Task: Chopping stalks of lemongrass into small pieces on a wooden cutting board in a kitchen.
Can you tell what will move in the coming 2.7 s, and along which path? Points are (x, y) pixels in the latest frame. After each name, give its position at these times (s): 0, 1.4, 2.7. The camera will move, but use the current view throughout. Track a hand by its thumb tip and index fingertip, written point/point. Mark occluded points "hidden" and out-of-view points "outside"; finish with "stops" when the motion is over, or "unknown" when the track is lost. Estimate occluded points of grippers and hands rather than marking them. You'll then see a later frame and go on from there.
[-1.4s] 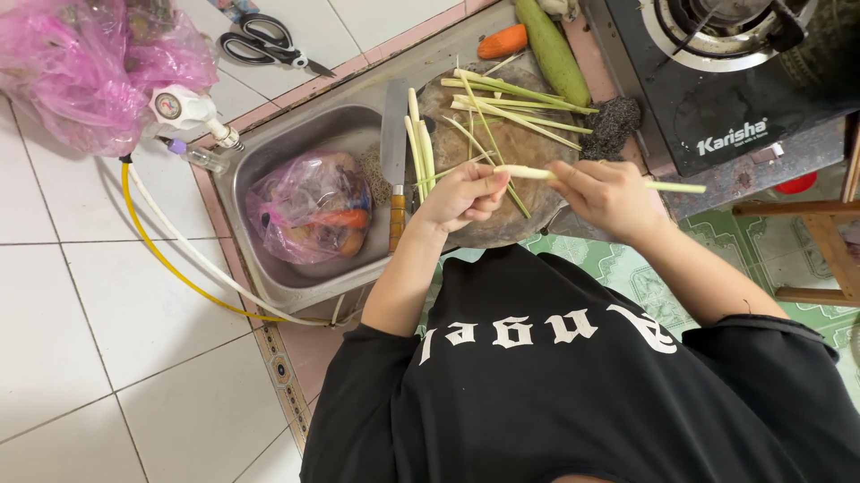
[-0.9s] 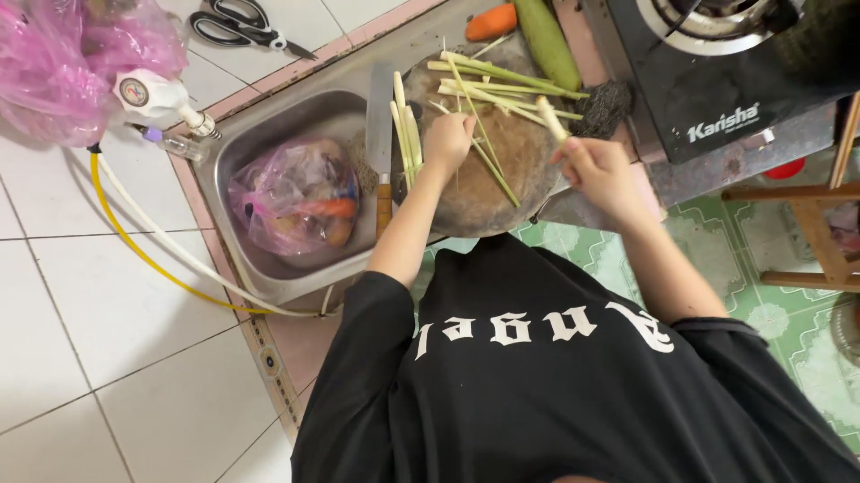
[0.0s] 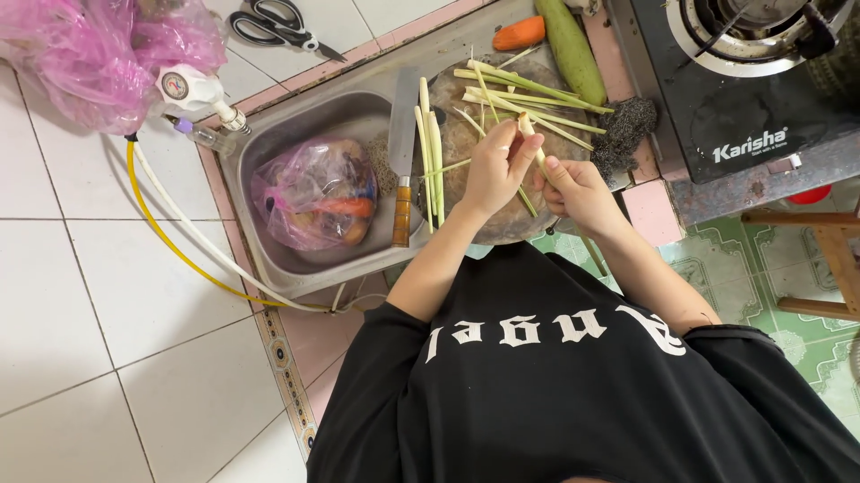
thick lemongrass stalk: (555, 184) (458, 139) (469, 155)
bunch of lemongrass outer leaves: (527, 102) (526, 89) (506, 92)
left hand: (539, 140)/(523, 146) (462, 160)/(462, 159) (522, 141)/(511, 118)
right hand: (550, 159)/(541, 188) (514, 104)/(519, 96) (525, 111)/(533, 101)

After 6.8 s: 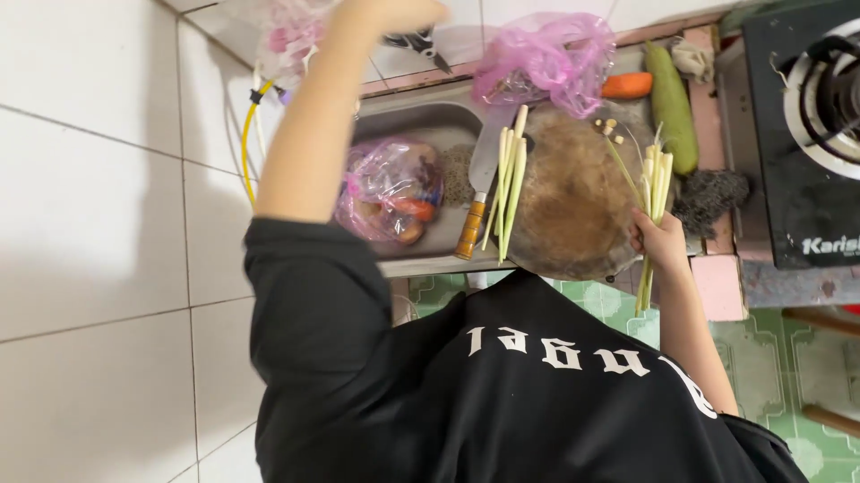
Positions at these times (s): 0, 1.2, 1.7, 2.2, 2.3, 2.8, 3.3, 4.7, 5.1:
bunch of lemongrass outer leaves: (653, 215) (747, 186) (764, 233) (690, 302) (675, 283) (741, 238) (724, 129) (689, 122) (598, 157)
clear plastic bag with pink contents: (293, 40) hidden (629, 173) (617, 168) (627, 179) (657, 146) (642, 150) (585, 164) (583, 169)
right hand: (635, 210)/(636, 221) (720, 187)/(703, 187) (737, 224)/(717, 215) (667, 272)/(679, 296) (652, 251)/(659, 271) (708, 216)/(706, 230) (733, 110)/(713, 117) (656, 108)/(645, 115) (595, 172)/(596, 162)

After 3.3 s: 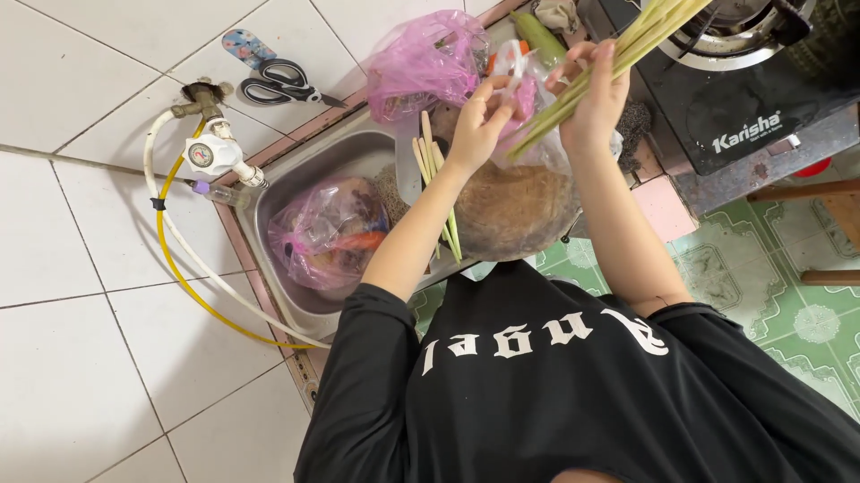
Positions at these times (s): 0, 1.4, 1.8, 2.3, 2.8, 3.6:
bunch of lemongrass outer leaves: (607, 70) (571, 75) (512, 132) (540, 139) (524, 162) (537, 172)
clear plastic bag with pink contents: (544, 114) (500, 145) (502, 149) (527, 148) (520, 166) (528, 180)
left hand: (514, 102)/(517, 93) (459, 110)/(462, 110) (421, 103)/(413, 107) (435, 152)/(428, 145) (506, 106)/(512, 85) (538, 135)/(537, 122)
right hand: (609, 49)/(594, 61) (537, 73)/(531, 82) (515, 146)/(513, 136) (554, 173)/(567, 141) (577, 167)/(591, 143) (608, 157)/(619, 137)

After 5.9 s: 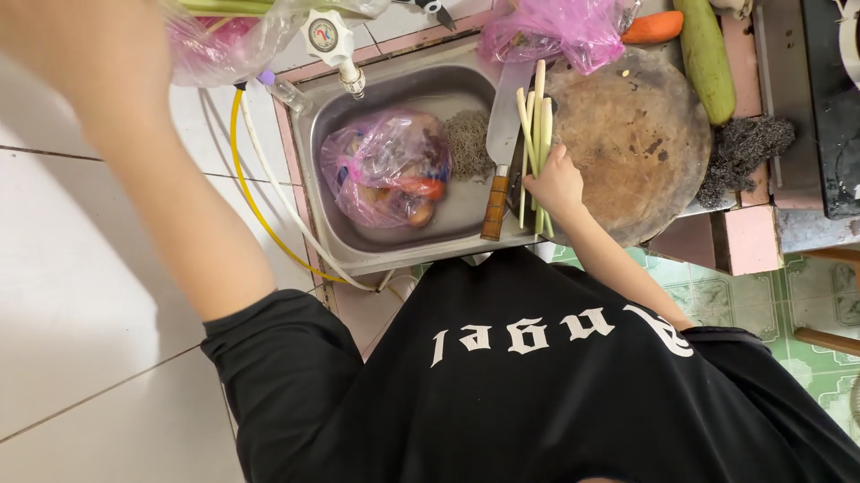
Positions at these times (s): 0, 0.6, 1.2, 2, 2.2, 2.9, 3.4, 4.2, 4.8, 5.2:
wooden-handled kitchen knife: (503, 145) (508, 140) (502, 145) (499, 165) (501, 173) (498, 187) (514, 188) (548, 185) (546, 185) (545, 196)
thick lemongrass stalk: (546, 150) (616, 136) (671, 143) (700, 116) (689, 117) (706, 131) stops
slender pale lemongrass stalk: (537, 121) (591, 112) (644, 127) (676, 90) (668, 89) (663, 112) stops
pair of thin lemongrass stalks: (528, 148) (528, 148) (576, 151) (572, 155) (572, 155) (567, 162) (596, 176) (618, 198) (614, 214) (609, 222)
bunch of lemongrass outer leaves: (222, 8) outside outside outside outside hidden hidden hidden hidden hidden
clear plastic bag with pink contents: (235, 34) outside outside outside outside hidden hidden hidden hidden hidden
left hand: outside (533, 206)/(521, 163) (495, 200)/(492, 160) (490, 230)/(489, 192) (499, 236)/(497, 198) (522, 256)/(498, 226) (532, 265)/(513, 238) (549, 282)/(530, 248) (543, 264)/(538, 240) (546, 270)/(543, 246)
right hand: (528, 178)/(554, 159) (616, 168)/(633, 155) (595, 172)/(608, 171) (683, 116)/(703, 110) (672, 122)/(695, 104) (551, 175)/(573, 155) (600, 195)/(606, 181) (632, 226)/(632, 217) (629, 243)/(625, 230) (626, 247)/(623, 237)

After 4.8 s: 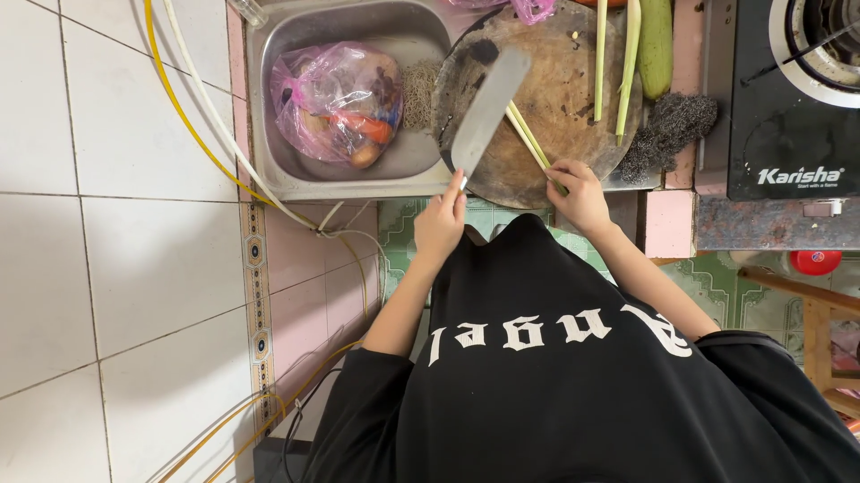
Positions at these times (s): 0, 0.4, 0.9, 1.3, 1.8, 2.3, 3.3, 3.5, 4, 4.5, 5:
wooden-handled kitchen knife: (482, 123) (480, 134) (470, 77) (476, 84) (441, 81) (447, 88) (472, 103) (465, 77) (459, 95) (462, 103) (444, 78)
pair of thin lemongrass stalks: (531, 142) (525, 150) (517, 143) (519, 142) (519, 139) (518, 139) (517, 143) (519, 138) (510, 141) (495, 128) (491, 128)
left hand: (464, 197)/(460, 169) (465, 202)/(462, 173) (463, 182)/(455, 150) (462, 192)/(456, 160) (452, 177)/(444, 149) (445, 190)/(432, 170) (463, 187)/(460, 158) (459, 188)/(450, 164) (448, 197)/(442, 171) (450, 185)/(449, 158) (437, 169)/(430, 142)
right hand: (551, 186)/(548, 171) (547, 189)/(545, 178) (548, 188)/(546, 178) (550, 187)/(548, 177) (550, 185)/(549, 177) (551, 184)/(549, 176) (549, 183)/(547, 176) (547, 182)/(546, 174) (531, 168)/(529, 161) (513, 153)/(511, 147) (513, 152)/(511, 147)

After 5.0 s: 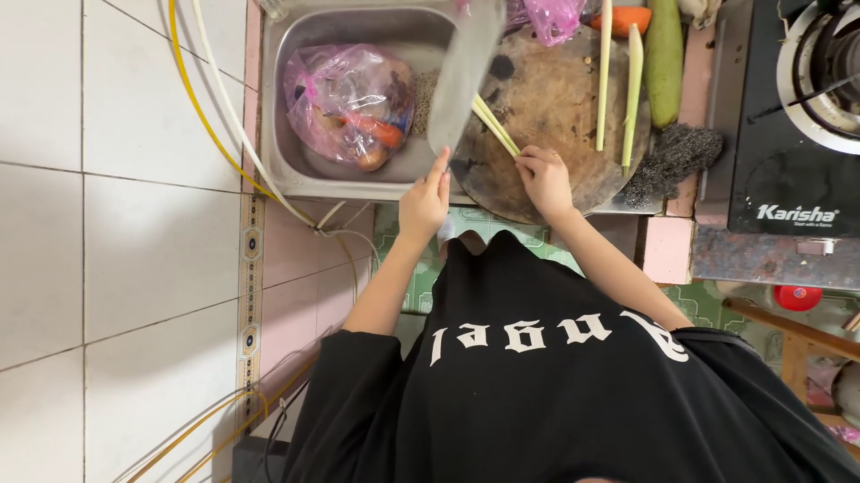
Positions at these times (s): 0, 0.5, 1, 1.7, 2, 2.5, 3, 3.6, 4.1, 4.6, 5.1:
wooden-handled kitchen knife: (462, 83) (455, 78) (474, 156) (489, 150) (490, 148) (473, 128) (478, 131) (495, 132) (506, 112) (506, 94) (498, 105)
pair of thin lemongrass stalks: (504, 137) (504, 132) (538, 150) (531, 149) (531, 154) (520, 128) (523, 133) (510, 112) stops
left hand: (446, 172)/(442, 144) (444, 166)/(442, 140) (454, 217)/(459, 203) (469, 205)/(465, 173) (473, 207)/(469, 174) (464, 195)/(453, 155) (460, 194)/(457, 153) (476, 207)/(476, 158) (491, 174)/(487, 161) (494, 160)/(488, 146) (483, 167)/(477, 142)
right hand: (521, 162)/(520, 158) (520, 166)/(521, 164) (555, 196)/(556, 188) (526, 157)/(532, 144) (522, 160)/(535, 142) (512, 131)/(518, 125) (512, 128)/(519, 107) (508, 115)/(510, 108) stops

